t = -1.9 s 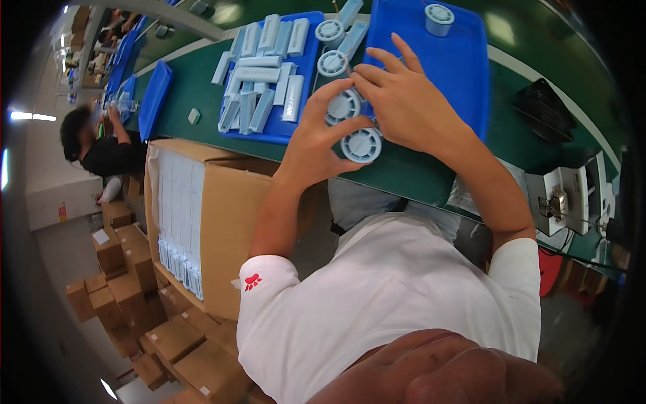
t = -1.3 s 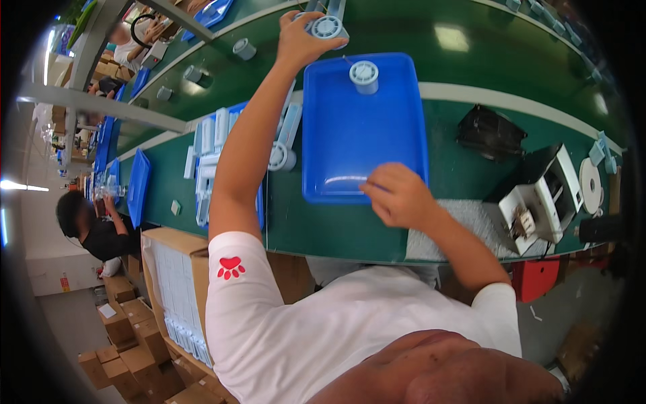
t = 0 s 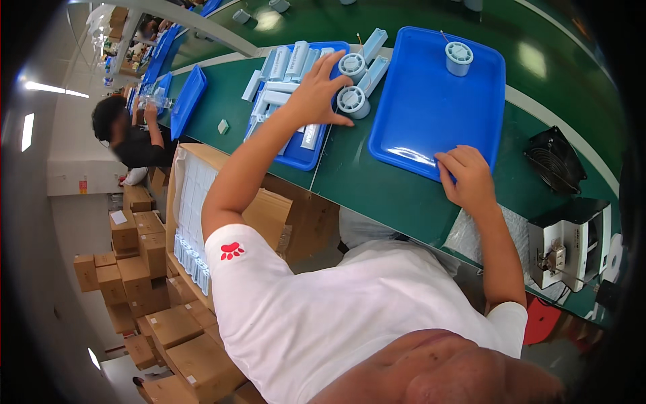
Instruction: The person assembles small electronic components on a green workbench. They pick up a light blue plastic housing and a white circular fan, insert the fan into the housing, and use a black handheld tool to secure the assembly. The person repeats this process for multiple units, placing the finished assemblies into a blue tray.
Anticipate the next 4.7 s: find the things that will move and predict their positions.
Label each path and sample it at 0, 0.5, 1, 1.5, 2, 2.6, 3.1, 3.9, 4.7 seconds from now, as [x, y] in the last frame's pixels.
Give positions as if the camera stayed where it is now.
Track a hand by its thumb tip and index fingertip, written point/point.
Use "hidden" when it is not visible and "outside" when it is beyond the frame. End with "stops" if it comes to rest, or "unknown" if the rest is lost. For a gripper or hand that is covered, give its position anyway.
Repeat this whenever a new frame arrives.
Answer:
light blue assembled handheld fan: [359, 93] [360, 87] [392, 11] [433, 1] outside hidden hidden hidden hidden
light blue assembled handheld fan: [358, 60] [361, 55] outside outside outside hidden hidden hidden hidden
round light blue fan head with wire: [280, 4] [280, 4] [280, 4] [280, 4] outside [441, 156] [400, 183] [263, 217] [403, 184]
light blue plastic handle housing: [311, 134] [311, 134] [311, 134] [311, 134] [311, 134] [311, 134] [311, 134] [304, 136] [516, 199]
left hand: [350, 120]/[354, 85] [346, 109]/[353, 82] [382, 31]/[381, 7] [431, 6]/outside outside [453, 142]/[451, 132] [427, 162]/[427, 158] [314, 174]/[323, 170] [409, 169]/[411, 169]
right hand: [445, 164]/[442, 157] [443, 164]/[441, 156] [440, 169]/[440, 162] [439, 180]/[437, 165] [428, 188]/[431, 172] [418, 212]/[421, 200] [455, 158]/[452, 150] [318, 138]/[309, 136] [509, 192]/[536, 179]

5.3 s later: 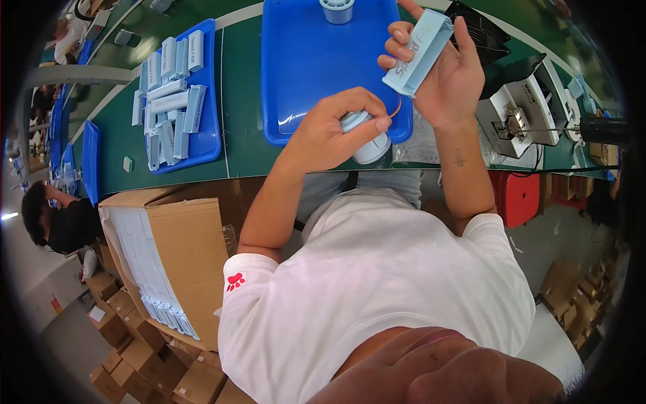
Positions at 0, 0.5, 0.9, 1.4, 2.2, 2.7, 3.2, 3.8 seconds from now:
round light blue fan head with wire: [365, 136] [351, 135] [343, 135] [327, 122] [341, 132] [341, 132] [344, 115] [354, 106]
light blue plastic handle housing: [418, 53] [403, 55] [389, 77] [370, 104] [370, 115] [362, 117] [385, 96] [410, 84]
left hand: [384, 124]/[384, 125] [368, 123]/[368, 123] [365, 134]/[355, 119] [370, 137]/[332, 92] [371, 137]/[353, 106] [368, 131]/[356, 103] [377, 120]/[354, 85] [378, 113]/[371, 89]
right hand: [463, 17]/outside [427, 26]/[385, 10] [413, 50]/[388, 40] [353, 119]/[382, 67] [357, 143]/[372, 85] [354, 152]/[355, 98] [376, 110]/[378, 74] [374, 111]/[372, 85]

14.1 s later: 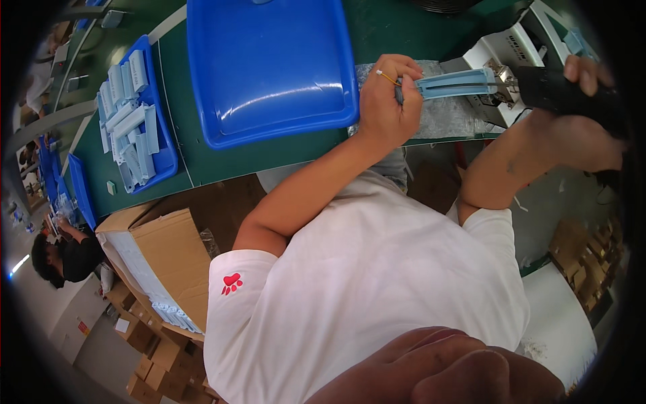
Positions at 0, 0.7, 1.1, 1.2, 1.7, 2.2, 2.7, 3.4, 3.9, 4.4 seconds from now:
round light blue fan head with wire: [403, 91] [326, 124] [211, 117] [223, 109] [195, 18] outside outside outside outside outside
light blue plastic handle housing: [456, 84] [348, 75] [148, 76] [165, 69] [116, 11] outside outside outside outside outside
black electric screwdriver: [565, 96] [605, 100] hidden hidden hidden hidden hidden hidden hidden hidden
blue plastic tray: [271, 59] [271, 59] [271, 59] [271, 59] [271, 59] [271, 59] [250, 40] [255, 23] [231, 19] [227, 27]
left hand: [406, 77]/[414, 77] [304, 71]/[331, 70] [214, 83]/[236, 51] [219, 89]/[237, 53] [194, 108]/[183, 92] [227, 117]/[216, 105] [201, 97]/[188, 76] [194, 20]/outside outside outside

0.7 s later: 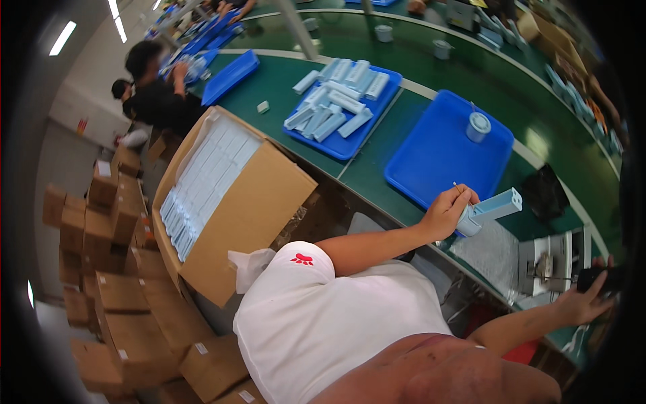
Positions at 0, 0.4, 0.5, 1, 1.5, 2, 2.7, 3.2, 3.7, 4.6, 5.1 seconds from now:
round light blue fan head with wire: [466, 221] [446, 168] [446, 170] [466, 124] [506, 88] [509, 85] [515, 89] [520, 91] stops
light blue plastic handle housing: [499, 205] [461, 129] [464, 135] [451, 73] [505, 71] [493, 68] [501, 71] [507, 74] stops
black electric screwdriver: [598, 280] [608, 253] stops
blue plastic tray: [450, 155] [450, 155] [450, 155] [450, 155] [450, 155] [448, 151] [455, 145] [446, 129] stops
round light blue fan head with wire: [477, 126] [477, 126] [477, 126] [477, 126] [477, 126] [477, 126] [492, 143] [479, 140] stops
round light blue fan head with wire: [441, 48] [441, 48] [441, 48] [441, 48] [441, 48] [441, 48] [441, 48] [441, 48] [461, 57] [450, 115] [450, 115]
round light blue fan head with wire: [384, 33] [384, 33] [384, 33] [384, 33] [384, 33] [384, 33] [384, 33] [384, 33] [384, 33] [397, 38] [428, 78]
left hand: [467, 192]/[475, 204] [440, 155]/[457, 154] [440, 160]/[457, 155] [403, 150]/[406, 136] [403, 174]/[405, 161] [395, 148]/[403, 130] [424, 103]/[437, 95] [432, 89]/[440, 84] [467, 71]/[454, 49] [413, 45]/[401, 30] [433, 90]/[435, 75]
right hand: [605, 273]/[615, 271] [473, 204]/[507, 177] [450, 196]/[478, 168] [492, 124]/[482, 115] [512, 81]/[510, 88] [512, 90]/[518, 92] [460, 194]/[463, 179] [442, 179]/[434, 161] [429, 190]/[426, 166] [434, 192]/[429, 170] [438, 181]/[435, 162]

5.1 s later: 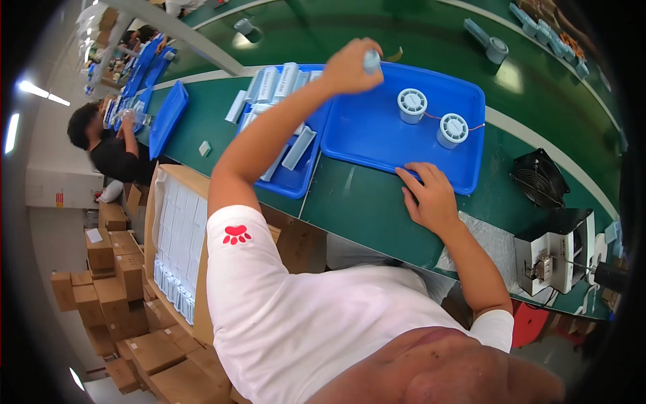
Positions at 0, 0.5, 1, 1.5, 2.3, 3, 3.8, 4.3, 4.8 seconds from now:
round light blue fan head with wire: [370, 62] [376, 109] [381, 105] [381, 105] [381, 105] [359, 170] [325, 226] [376, 242] [386, 248]
light blue plastic handle housing: [298, 147] [298, 147] [298, 147] [298, 147] [298, 147] [298, 147] [315, 138] [443, 173] [428, 182]
left hand: [380, 73]/[379, 53] [372, 116]/[361, 87] [304, 112]/[296, 102] [308, 113]/[308, 105] [323, 109]/[324, 97] [367, 170]/[360, 150] [322, 213]/[333, 212] [382, 227]/[390, 232] [396, 234]/[400, 236]
right hand: [409, 190]/[402, 170] [413, 184]/[405, 165] [416, 179]/[409, 163] [522, 357]/[519, 352] [520, 347]/[539, 346] [482, 196]/[492, 179] [315, 152]/[307, 134] [471, 154]/[439, 127] [458, 162]/[430, 142]

